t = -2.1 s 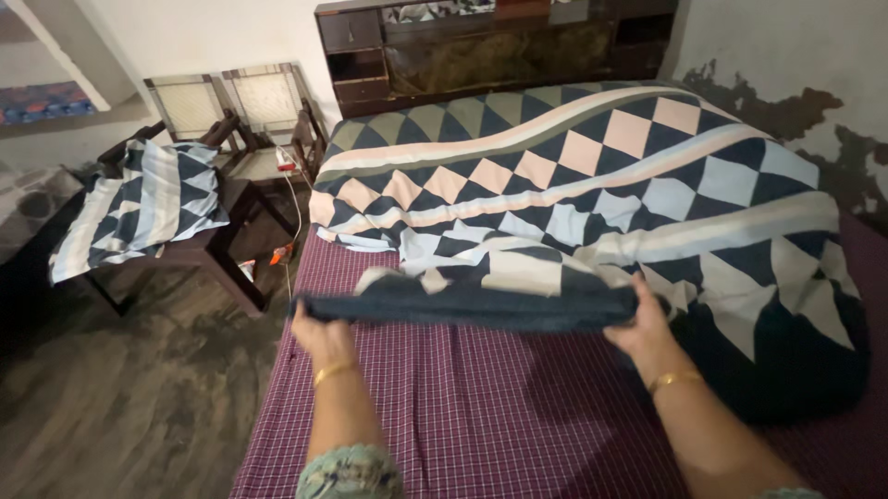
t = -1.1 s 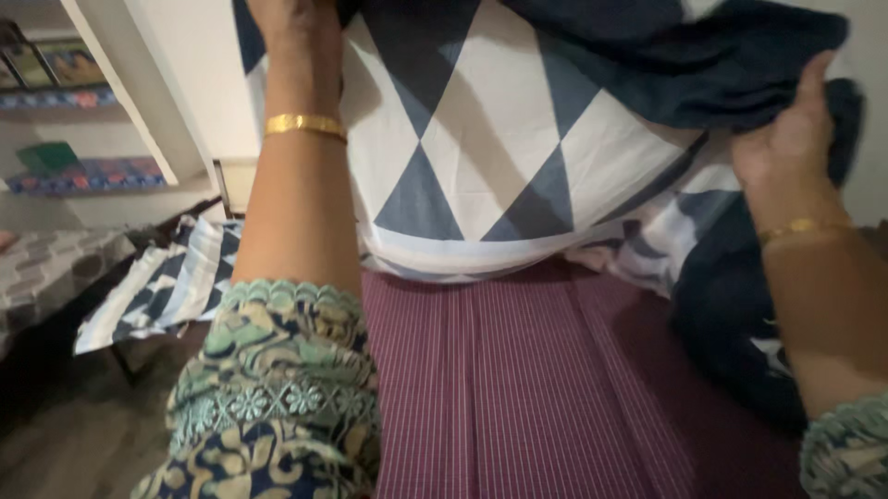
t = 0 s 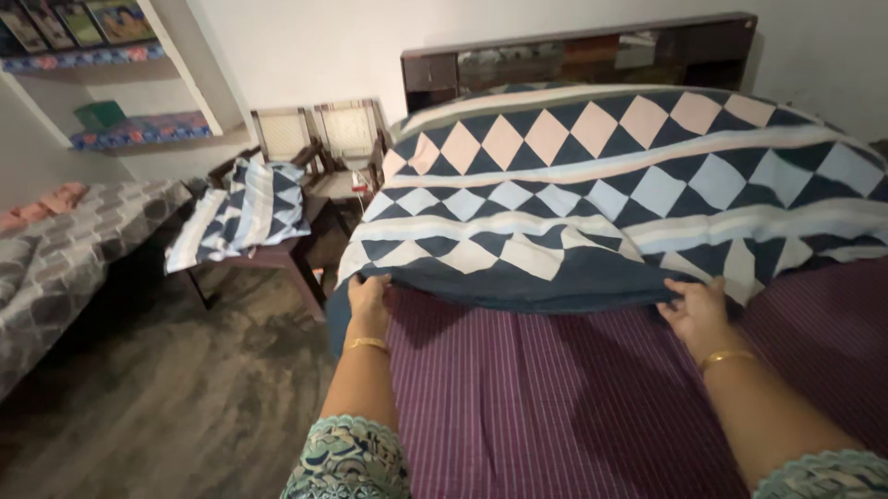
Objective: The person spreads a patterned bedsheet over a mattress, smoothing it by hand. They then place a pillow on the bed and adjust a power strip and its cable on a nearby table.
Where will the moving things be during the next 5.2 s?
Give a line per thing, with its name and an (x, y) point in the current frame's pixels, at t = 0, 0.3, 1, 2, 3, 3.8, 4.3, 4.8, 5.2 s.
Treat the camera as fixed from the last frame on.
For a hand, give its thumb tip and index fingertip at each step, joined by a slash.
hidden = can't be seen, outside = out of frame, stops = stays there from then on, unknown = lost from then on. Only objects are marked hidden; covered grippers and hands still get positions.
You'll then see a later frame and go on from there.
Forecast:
navy diamond-patterned bedsheet: (583, 194) (601, 223) (616, 240) (564, 274) (498, 301) (503, 305) (546, 300) (556, 317) (511, 327)
left hand: (388, 273)/(369, 265) (405, 354)/(373, 355) (585, 417)/(583, 396) (436, 477)/(440, 477) (292, 440)/(299, 421) outside/(456, 497) outside outside (327, 491)/(302, 487)
right hand: (670, 286)/(704, 273) (657, 326)/(663, 308) (648, 377)/(651, 359) (678, 478)/(678, 459) (465, 476)/(472, 458) outside (617, 491)/(605, 475) outside/(590, 492) (479, 496)/(488, 489)

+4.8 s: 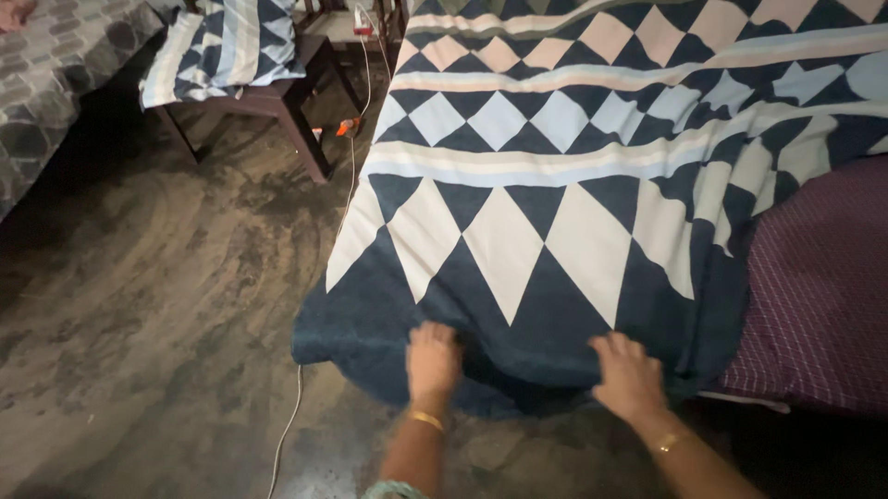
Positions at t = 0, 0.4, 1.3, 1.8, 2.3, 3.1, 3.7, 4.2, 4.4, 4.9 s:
navy diamond-patterned bedsheet: (597, 159) (538, 173) (487, 175) (515, 185) (588, 168) (665, 172) (733, 171) (821, 164) (855, 173) outside
left hand: (461, 348)/(451, 337) (326, 325)/(301, 320) (333, 308)/(327, 294) (444, 323)/(438, 296) (616, 326)/(613, 316) (680, 394)/(666, 394) (885, 354)/outside outside outside outside
right hand: (604, 386)/(596, 341) (482, 337)/(491, 332) (409, 321)/(407, 301) (593, 344)/(584, 311) (647, 315)/(647, 310) outside outside outside outside outside

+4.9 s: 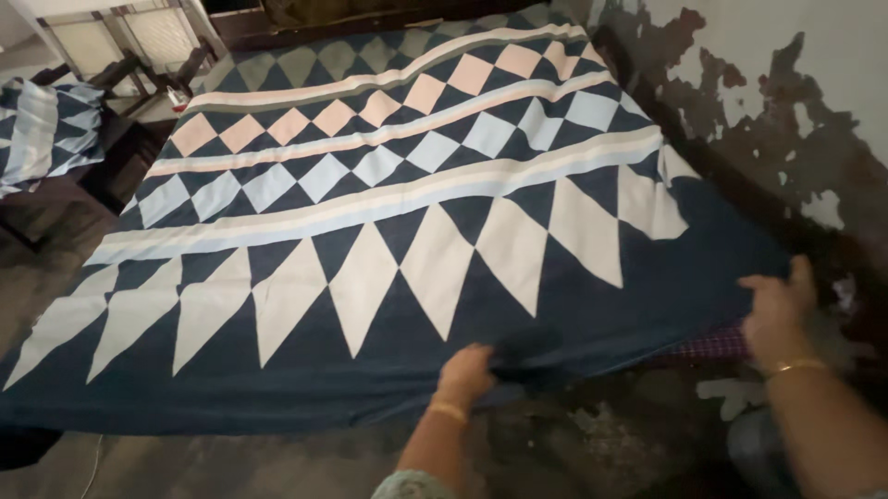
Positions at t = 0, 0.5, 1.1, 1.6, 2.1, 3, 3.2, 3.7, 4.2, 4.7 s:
navy diamond-patterned bedsheet: (395, 194) (404, 205) (428, 201) (411, 195) (412, 207) (424, 208) (444, 210) (444, 209) (448, 207) (440, 196)
left hand: (490, 376)/(494, 354) (731, 314)/(738, 300) (733, 351)/(719, 321) (724, 394)/(725, 382) (694, 411)/(686, 406) (718, 350)/(700, 324) (746, 346)/(709, 318) (804, 307)/(771, 295) (810, 304)/(769, 304) (759, 292)/(761, 305)
right hand: (744, 286)/(798, 251) (754, 290)/(761, 270) (815, 229)/(785, 231) (874, 316)/(849, 328) (833, 334)/(822, 339) (768, 316)/(754, 329) (780, 330)/(765, 345) (795, 325)/(771, 331) (807, 322)/(790, 324) (816, 309)/(789, 303)

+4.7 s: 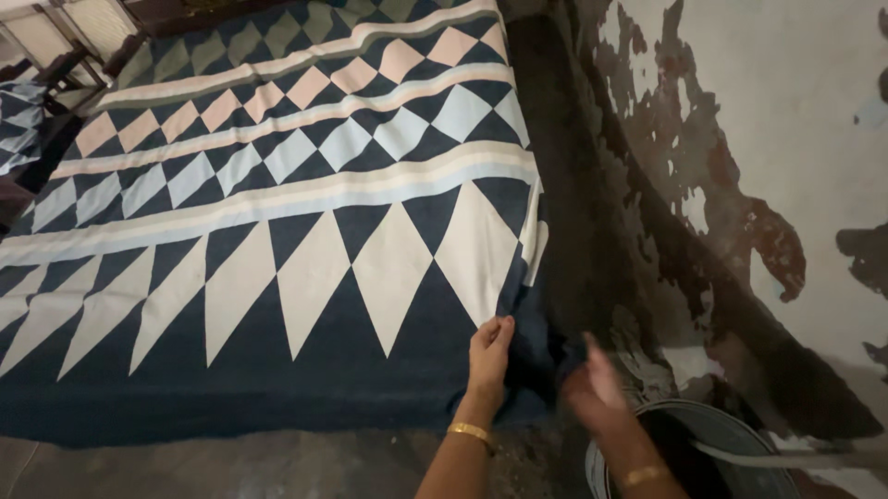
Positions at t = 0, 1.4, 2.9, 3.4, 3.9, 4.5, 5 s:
navy diamond-patterned bedsheet: (291, 194) (277, 207) (174, 189) stops
left hand: (512, 321)/(517, 335) (257, 376)/(263, 345) outside outside outside outside (20, 211)/(21, 189)
right hand: (581, 340)/(560, 330) (290, 364)/(304, 332) (11, 278)/(24, 244) (0, 253)/(11, 228) outside/(1, 221) outside (43, 238)/(46, 239)

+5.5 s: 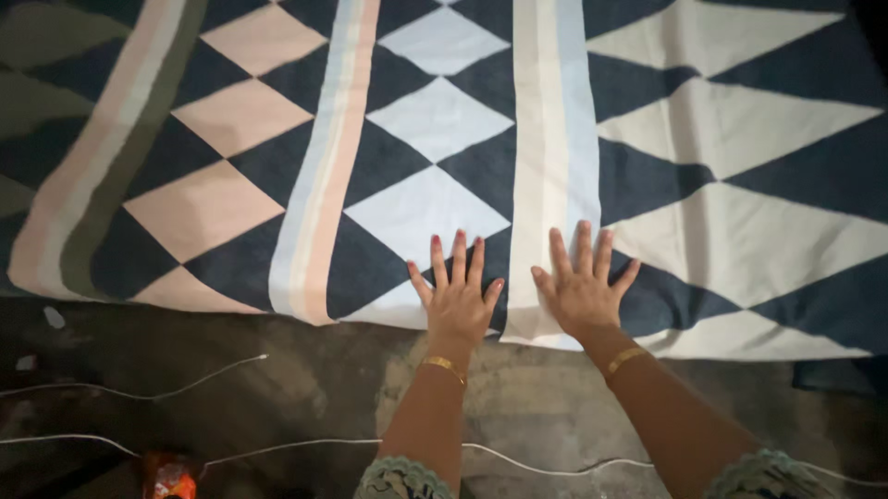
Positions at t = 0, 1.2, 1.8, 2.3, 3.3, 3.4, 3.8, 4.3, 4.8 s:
navy diamond-patterned bedsheet: (458, 152) (470, 156) (475, 134) (485, 140) (451, 156) (451, 156) (381, 157) (350, 172) (321, 161)
left hand: (500, 283)/(479, 243) (430, 352)/(429, 348) (508, 366)/(504, 348) (781, 376)/(758, 356) (537, 358)/(520, 354) (458, 336)/(450, 331) (251, 292)/(263, 302) (244, 349)/(250, 334) (197, 333)/(216, 333)
right hand: (537, 271)/(557, 231) (630, 350)/(617, 335) (697, 365)/(671, 353) outside (649, 367)/(614, 367) (580, 348)/(559, 348) (369, 298)/(365, 306) (341, 341)/(344, 333) (274, 334)/(270, 335)

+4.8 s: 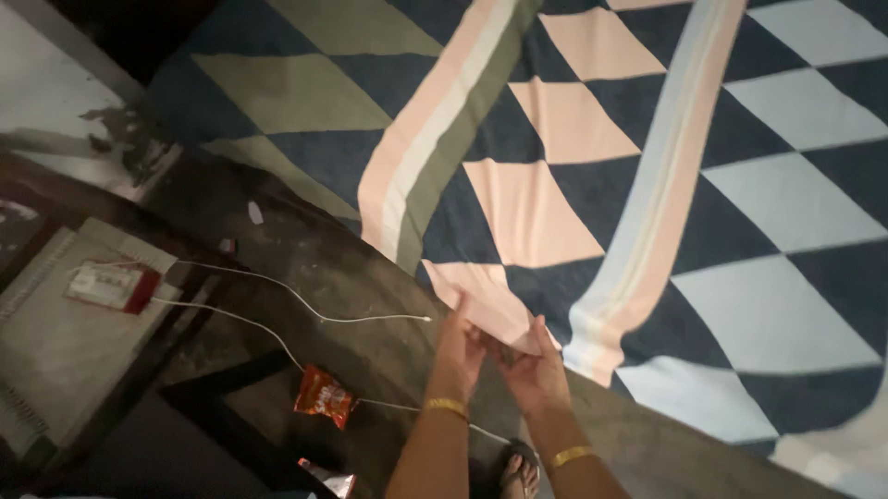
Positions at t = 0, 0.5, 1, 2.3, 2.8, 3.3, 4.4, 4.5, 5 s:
navy diamond-patterned bedsheet: (610, 166) (568, 140) (535, 126) (426, 95) (463, 108) (601, 126) stops
left hand: (465, 294)/(473, 299) (361, 273)/(366, 276) (346, 235)/(364, 232) (118, 107)/(129, 124) (177, 174)/(172, 182) (265, 77)/(247, 51) (755, 312)/(717, 259) (838, 357)/(796, 292) outside
right hand: (546, 325)/(522, 320) (455, 297)/(452, 297) (419, 242)/(398, 254) (326, 230)/(326, 240) (326, 247)/(321, 259) (301, 112)/(313, 82) (782, 320)/(817, 292) (855, 353)/outside outside

